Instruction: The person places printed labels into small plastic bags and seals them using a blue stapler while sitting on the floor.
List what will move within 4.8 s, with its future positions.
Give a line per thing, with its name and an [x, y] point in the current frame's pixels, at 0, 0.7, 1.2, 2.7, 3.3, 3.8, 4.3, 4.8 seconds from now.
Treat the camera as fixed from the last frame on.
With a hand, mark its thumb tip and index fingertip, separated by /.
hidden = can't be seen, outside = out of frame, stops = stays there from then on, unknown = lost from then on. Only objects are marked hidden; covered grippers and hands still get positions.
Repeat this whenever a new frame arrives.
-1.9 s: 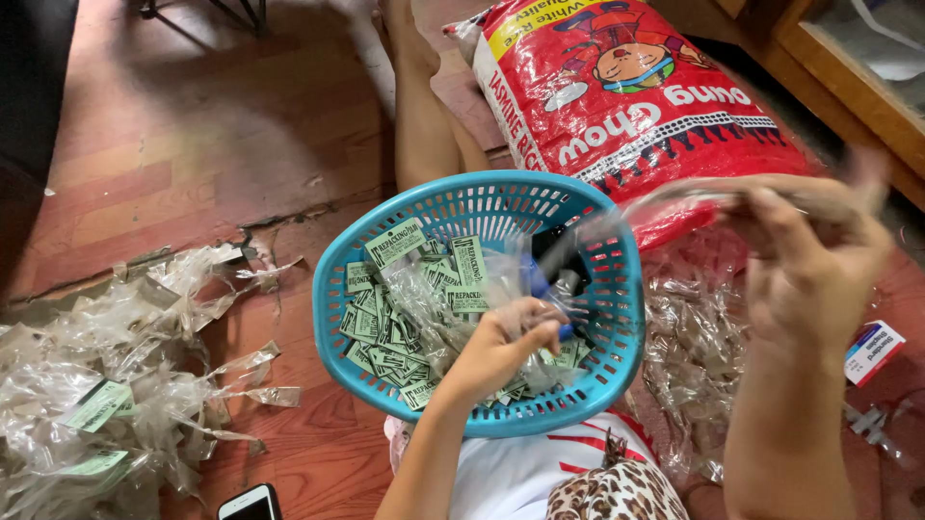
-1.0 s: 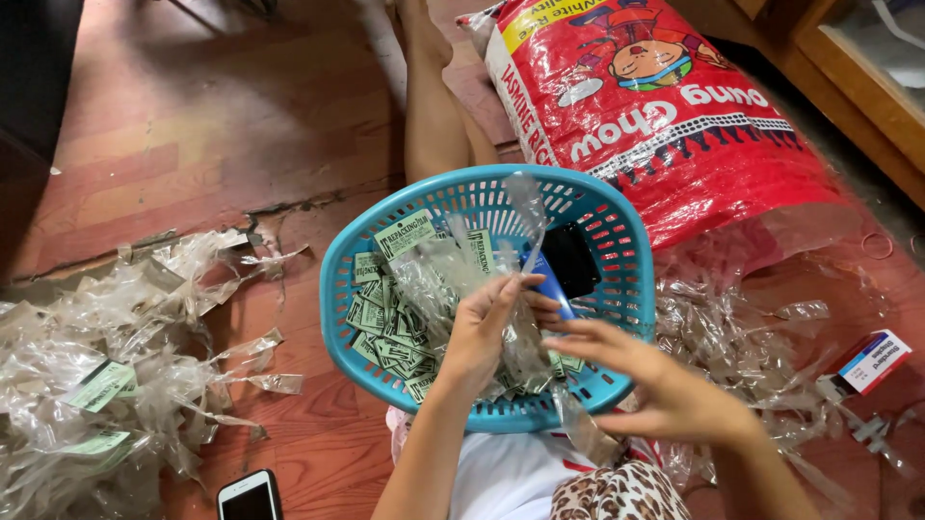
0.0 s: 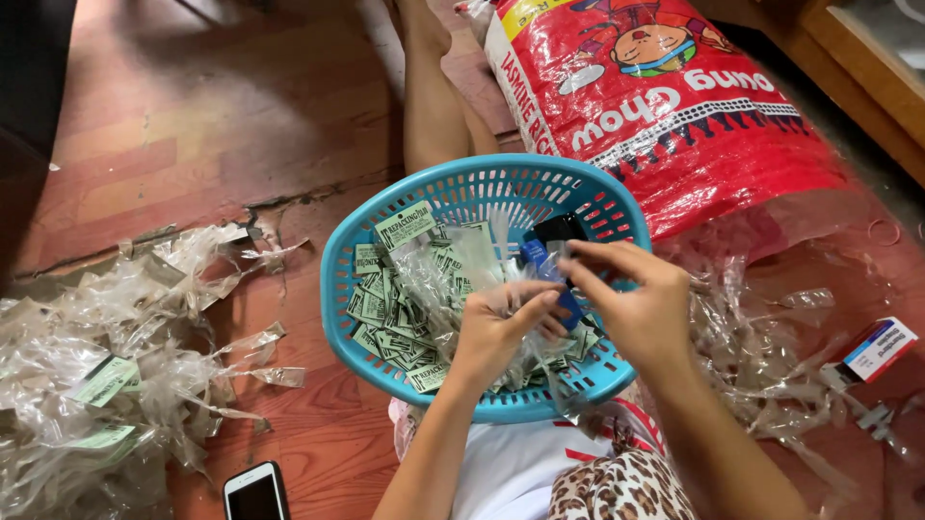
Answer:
bunch of clear plastic bags: [538, 321] [526, 319] [534, 317] [529, 300] [544, 311] [566, 317] [514, 324] [525, 327]
left hand: [552, 296]/[562, 289] [519, 272]/[530, 285] [539, 285]/[564, 280] [534, 311]/[562, 283] [545, 321]/[571, 363] [564, 343]/[563, 328] [508, 280]/[535, 279] [517, 282]/[538, 303]
right hand: [561, 264]/[567, 245] [537, 300]/[540, 262] [552, 288]/[555, 262] [557, 280]/[568, 259] [555, 280]/[565, 258] [777, 182]/[803, 139] [807, 395]/[798, 399] [524, 273]/[529, 234]

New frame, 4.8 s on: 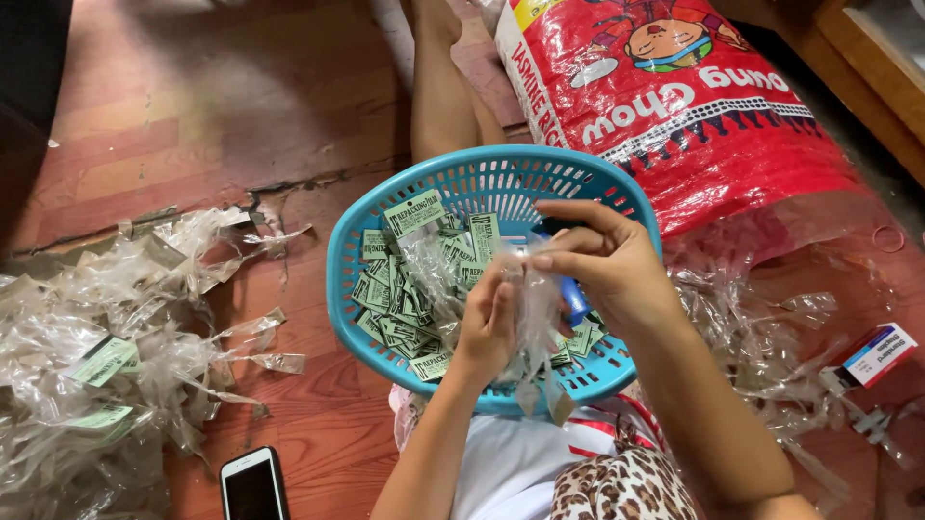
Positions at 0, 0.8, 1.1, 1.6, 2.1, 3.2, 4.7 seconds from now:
blue stapler: [569, 293] [569, 293] [569, 293] [569, 293] [569, 293] [569, 293] [627, 233]
bunch of clear plastic bags: [533, 321] [517, 313] [503, 311] [484, 318] [477, 298] [495, 337] [524, 343]
plastic bag bundle with green header label: [431, 260] [431, 260] [431, 260] [435, 241] hidden [513, 294] [532, 309]
left hand: [528, 275]/[547, 297] [499, 260]/[518, 248] [492, 256]/[516, 277] [455, 269]/[470, 292] [459, 238]/[481, 254] [490, 271]/[513, 253] [541, 285]/[542, 285]
right hand: [534, 267]/[540, 228] [494, 246]/[504, 226] [469, 217]/[473, 207] [439, 214]/[439, 196] unknown

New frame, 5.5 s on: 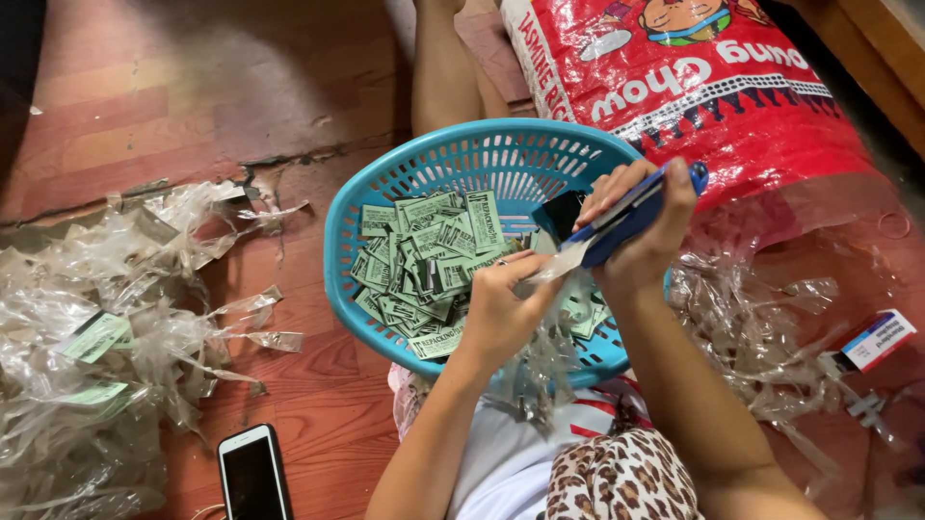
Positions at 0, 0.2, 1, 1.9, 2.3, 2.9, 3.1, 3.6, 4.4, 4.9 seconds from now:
blue stapler: [636, 211] [615, 205] [581, 286] [567, 291] stops
bunch of clear plastic bags: [542, 339] [493, 303] hidden hidden hidden hidden hidden hidden hidden hidden
plastic bag bundle with green header label: [549, 303] [472, 259] hidden hidden hidden hidden hidden hidden hidden hidden
bunch of clear plastic bags: hidden hidden hidden hidden [694, 293] [778, 280] [751, 240] [581, 232] [515, 228] [526, 271]
left hand: [563, 266]/[557, 271] [466, 229]/[463, 255] unknown
right hand: [684, 166]/[608, 203] [579, 202]/[594, 201] [564, 275]/[565, 277] [630, 276]/[664, 268] [678, 302]/[693, 293] [800, 283]/[781, 300] [773, 253]/[753, 277] [616, 264]/[608, 292] [778, 140]/[727, 174] [538, 280]/[536, 296]

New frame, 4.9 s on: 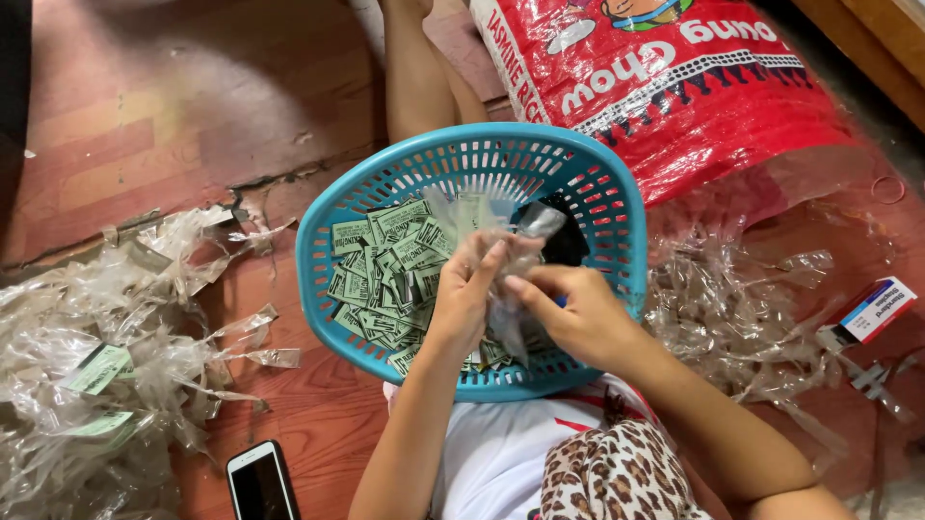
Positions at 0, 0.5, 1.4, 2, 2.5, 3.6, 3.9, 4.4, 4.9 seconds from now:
bunch of clear plastic bags: [506, 274] [521, 269] [520, 292] [528, 286] [515, 288] [463, 295] [468, 296] [495, 312] [493, 307]
green printed label: [475, 224] [475, 224] [475, 224] [475, 224] [475, 224] [470, 216] [468, 199] [499, 235] [505, 227]
left hand: [504, 242]/[517, 241] [511, 238]/[534, 237] [496, 254]/[524, 249] [523, 262]/[551, 275] [500, 244]/[515, 267] [427, 248]/[459, 261] [431, 247]/[462, 261] [474, 255]/[501, 270] [481, 251]/[489, 246]
right hand: [518, 282]/[519, 298] [554, 214]/[553, 194] [517, 223]/[530, 198] [522, 224]/[539, 197] [507, 267]/[520, 248] [472, 231]/[495, 222] [468, 212]/[469, 193] [475, 258]/[499, 235] [479, 241]/[498, 177]

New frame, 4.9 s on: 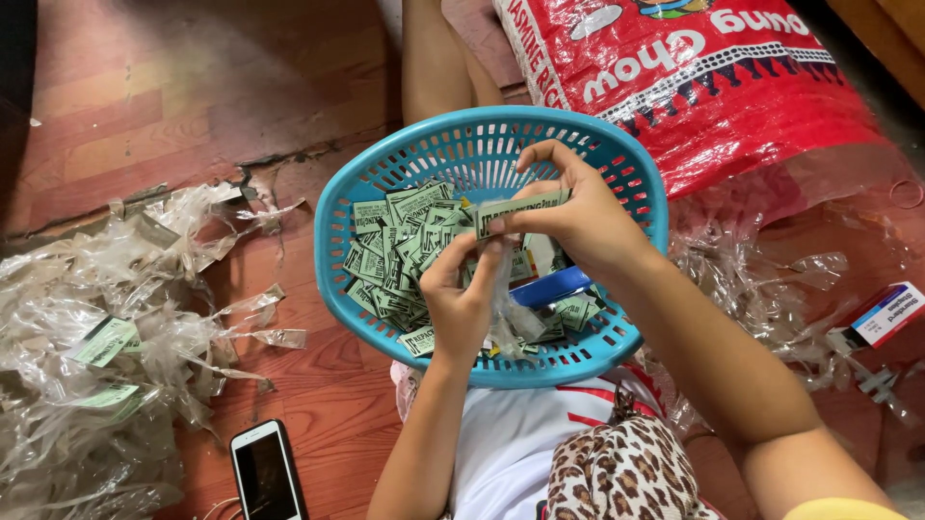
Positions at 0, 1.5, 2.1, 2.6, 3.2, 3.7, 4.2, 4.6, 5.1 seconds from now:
blue stapler: [549, 287] [555, 204] [543, 231] [525, 308] stops
black hole punch: hidden hidden hidden [566, 216] [556, 220] [551, 223] [547, 251] stops
bunch of clear plastic bags: [504, 296] [514, 305] [477, 287] [480, 292] [487, 299] [484, 302] [483, 262] stops
green printed label: [520, 215] [497, 235] [452, 192] [474, 203] [501, 224] [501, 219] [501, 199] stops
left hand: [495, 239]/[503, 235] [508, 238]/[516, 238] [448, 227]/[465, 223] [458, 226]/[477, 238] [495, 241]/[501, 229] [490, 234]/[497, 227] [445, 230]/[387, 203] [458, 243]/[442, 222] [469, 245]/[473, 233]
right hand: [494, 229]/[515, 165] [616, 130]/[556, 176] [498, 204]/[531, 205] [562, 240]/[584, 222] [570, 251]/[564, 191] [568, 258]/[568, 208] [560, 250]/[560, 221] [797, 241]/[806, 210] [719, 250]/[721, 259]

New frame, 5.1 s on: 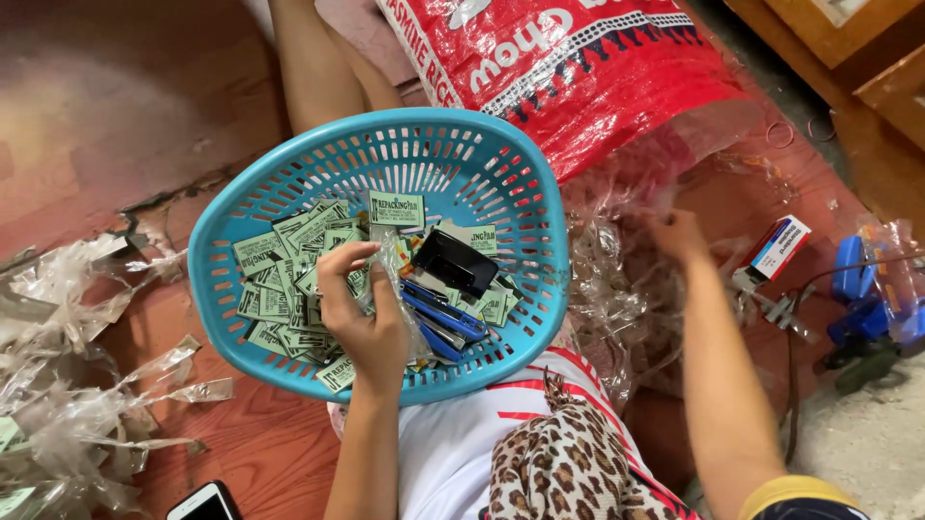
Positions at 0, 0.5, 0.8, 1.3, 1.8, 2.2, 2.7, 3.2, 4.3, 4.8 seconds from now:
bunch of clear plastic bags: [647, 209] [756, 139] [504, 186] [516, 242] [520, 244] [454, 245] [486, 256] [412, 263] [432, 268] [450, 282]
left hand: [372, 262]/[372, 249] [413, 266]/[417, 248] [507, 316]/[469, 231] [503, 297]/[510, 317] [516, 303]/[502, 326] [487, 286]/[486, 266] [508, 296]/[497, 297] [422, 246]/[437, 227] [440, 251]/[464, 237] [445, 264]/[478, 259]
right hand: [636, 213]/[640, 221] [735, 133]/[728, 173] [464, 212]/[472, 227] [563, 147]/[545, 155] [567, 139]/[519, 163] [587, 178]/[667, 87] [487, 206]/[487, 194] [511, 294]/[518, 292] [441, 221]/[449, 192] [425, 217]/[438, 194]

